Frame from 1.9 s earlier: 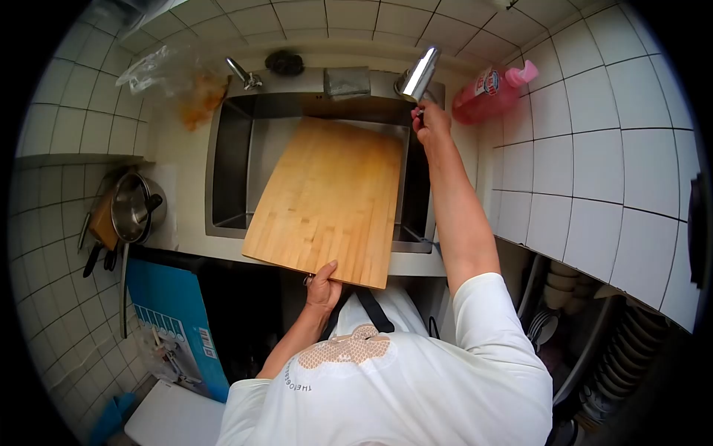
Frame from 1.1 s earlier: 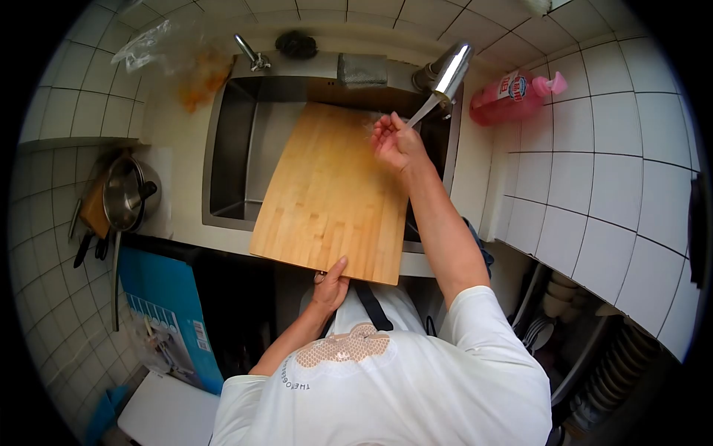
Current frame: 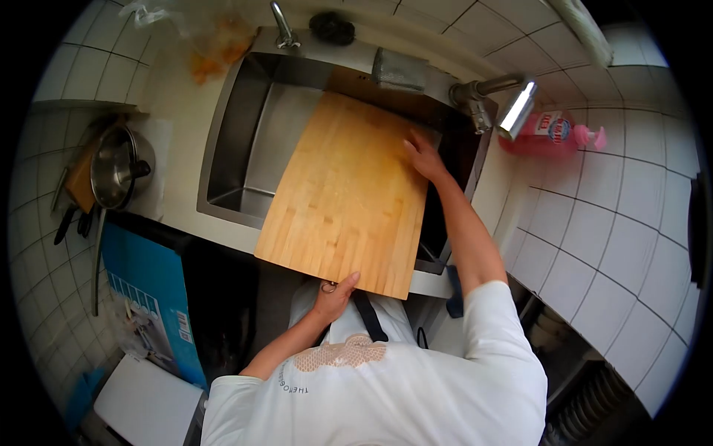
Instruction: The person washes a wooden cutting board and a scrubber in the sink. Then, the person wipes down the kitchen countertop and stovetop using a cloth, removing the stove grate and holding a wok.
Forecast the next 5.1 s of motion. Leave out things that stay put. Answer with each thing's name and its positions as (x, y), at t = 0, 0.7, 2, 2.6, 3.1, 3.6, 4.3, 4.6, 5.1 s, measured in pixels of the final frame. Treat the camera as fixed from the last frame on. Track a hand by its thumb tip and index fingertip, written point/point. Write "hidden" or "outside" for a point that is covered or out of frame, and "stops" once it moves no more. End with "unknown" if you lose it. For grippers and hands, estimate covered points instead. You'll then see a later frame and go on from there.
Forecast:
wooden cutting board: (351, 190) (333, 190) (375, 240) stops
left hand: (355, 276)/(351, 261) (345, 274)/(340, 259) (327, 315)/(327, 302) (299, 330)/(305, 321) (312, 363)/(316, 356) (348, 403)/(351, 398) outside outside outside
right hand: (406, 144)/(409, 136) (302, 168)/(302, 138) (372, 189)/(365, 193) (505, 307)/(499, 296) (457, 287)/(480, 280) (364, 396)/(369, 390) outside outside outside

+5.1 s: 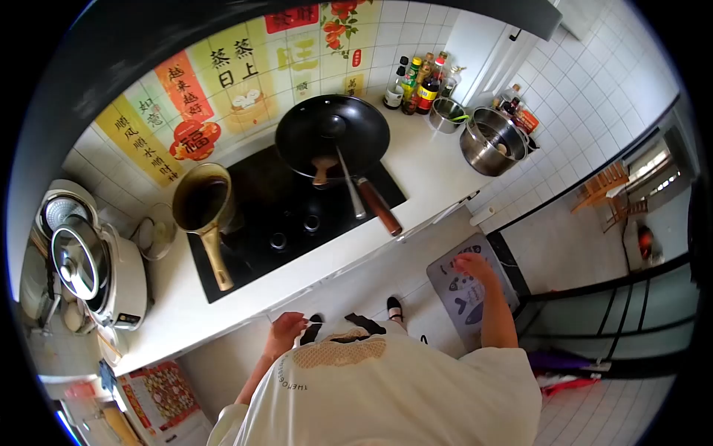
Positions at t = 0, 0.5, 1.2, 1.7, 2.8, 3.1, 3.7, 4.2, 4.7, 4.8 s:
dark ceramic salt jar with a pale rim: hidden hidden (526, 145) (525, 144) (465, 261) (329, 366) outside outside outside outside
small dark spoon: hidden hidden hidden hidden hidden (332, 355) (188, 443) outside (114, 445) outside
left hand: (302, 323)/(302, 316) (376, 319)/(373, 313) (471, 295)/(464, 297) (477, 290)/(471, 292) (410, 345)/(401, 342) (311, 394)/(307, 371) outside outside outside outside
right hand: (458, 262)/(455, 261) (530, 188)/(525, 188) (526, 141)/(519, 144) (525, 144)/(521, 143) (475, 259)/(469, 259) (337, 355)/(333, 356) (191, 440)/(182, 434) outside (111, 443)/(112, 443) (110, 443)/(111, 443)

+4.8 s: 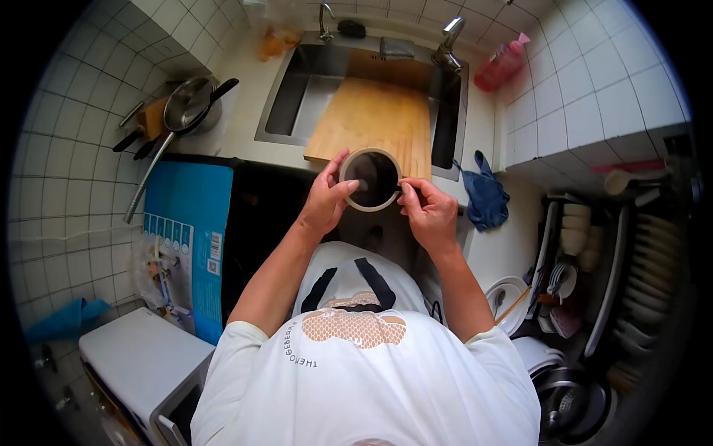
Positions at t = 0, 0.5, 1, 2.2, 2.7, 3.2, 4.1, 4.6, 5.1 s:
dark ceramic salt jar with a pale rim: (370, 180) (365, 132) (339, 134) hidden (303, 144) (300, 144) (313, 126) (317, 129) (305, 125)
small dark spoon: (392, 183) (394, 133) (427, 99) (425, 71) (434, 69) (377, 59) (322, 111) (329, 120) (370, 76)
left hand: (354, 184)/(351, 152) (351, 131)/(349, 115) (326, 132)/(326, 119) unknown
right hand: (407, 186)/(403, 183) (422, 133)/(415, 134) (444, 100)/(441, 103) (438, 71)/(437, 73) (446, 70)/(446, 71) (390, 60)/(390, 59) (335, 110)/(335, 108) (339, 115)/(336, 117) (391, 73)/(387, 74)

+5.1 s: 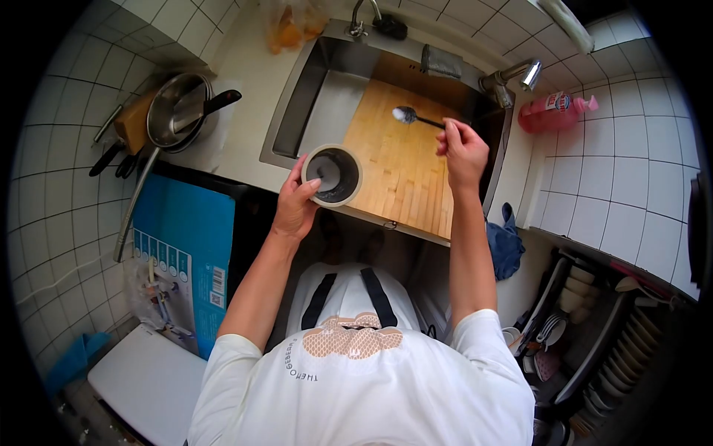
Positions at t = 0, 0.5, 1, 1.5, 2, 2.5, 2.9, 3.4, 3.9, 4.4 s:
dark ceramic salt jar with a pale rim: (331, 175) (316, 188) (310, 197) (331, 216) (381, 221) (453, 271) (449, 369) outside outside outside
small dark spoon: (421, 119) (412, 90) (435, 82) (447, 138) (471, 184) (435, 271) (433, 358) (412, 443) outside outside
left hand: (317, 183)/(314, 154) (303, 196)/(302, 167) (297, 206)/(297, 175) (315, 221)/(315, 186) (356, 219)/(359, 190) (428, 254)/(438, 240) (436, 348)/(446, 333) (412, 437)/(421, 424) outside outside
right hand: (449, 123)/(443, 121) (432, 88)/(429, 88) (453, 87)/(451, 87) (458, 146)/(459, 140) (504, 203)/(497, 195) (446, 300)/(486, 280) (442, 392)/(486, 374) outside/(443, 442) outside outside

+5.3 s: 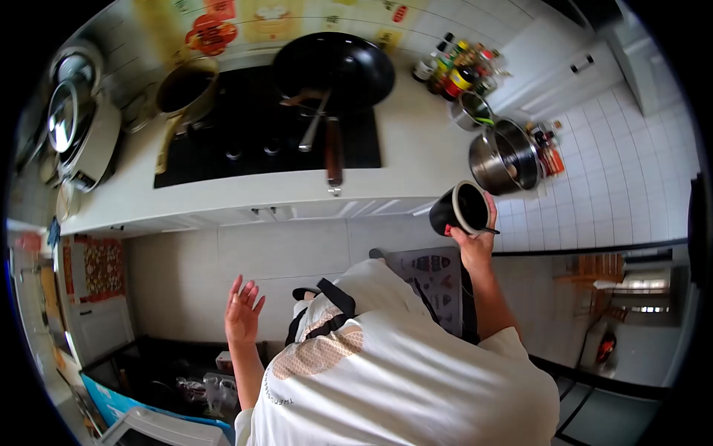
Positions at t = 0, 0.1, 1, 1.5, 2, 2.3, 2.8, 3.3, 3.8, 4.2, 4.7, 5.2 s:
dark ceramic salt jar with a pale rim: (460, 210) (494, 215) (547, 188) (545, 187) (543, 187) (544, 187) hidden hidden hidden hidden hidden hidden
small dark spoon: (487, 230) (512, 234) hidden hidden hidden hidden hidden hidden hidden hidden hidden hidden
left hand: (235, 297)/(240, 279) (248, 296)/(253, 279) (375, 281)/(365, 269) (378, 302)/(367, 292) (388, 309)/(376, 301) (364, 314)/(354, 305) (240, 373)/(235, 361) (149, 354)/(148, 345) (106, 359)/(107, 354) (66, 344)/(66, 339) (60, 326)/(65, 326) (59, 314)/(61, 312)
right hand: (453, 229)/(485, 193) (481, 231)/(509, 206) (537, 186)/(551, 194) (537, 179)/(545, 181) (539, 188)/(548, 193) (488, 204)/(497, 198) (344, 255)/(343, 244) (173, 297)/(168, 290) (86, 316)/(84, 313) (58, 273)/(52, 266) (57, 232)/(52, 228) (45, 275)/(44, 270)

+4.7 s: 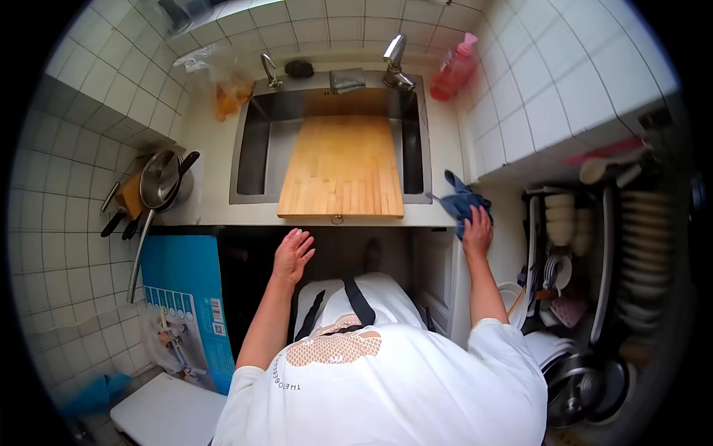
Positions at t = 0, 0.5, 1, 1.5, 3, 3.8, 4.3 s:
wooden cutting board: (342, 165) (338, 157) (338, 161) (337, 164) (331, 163) (330, 161) (324, 163)
left hand: (297, 232)/(298, 228) (319, 205)/(323, 205) (323, 222)/(321, 216) (320, 232)/(319, 221) (325, 235)/(324, 221) (325, 230)/(322, 216) (325, 226)/(322, 213)
right hand: (465, 222)/(474, 207) (395, 157)/(403, 144) (348, 137)/(357, 125) (359, 139)/(369, 126) (300, 156)/(295, 141) (317, 138)/(319, 124) (314, 123)/(303, 118)

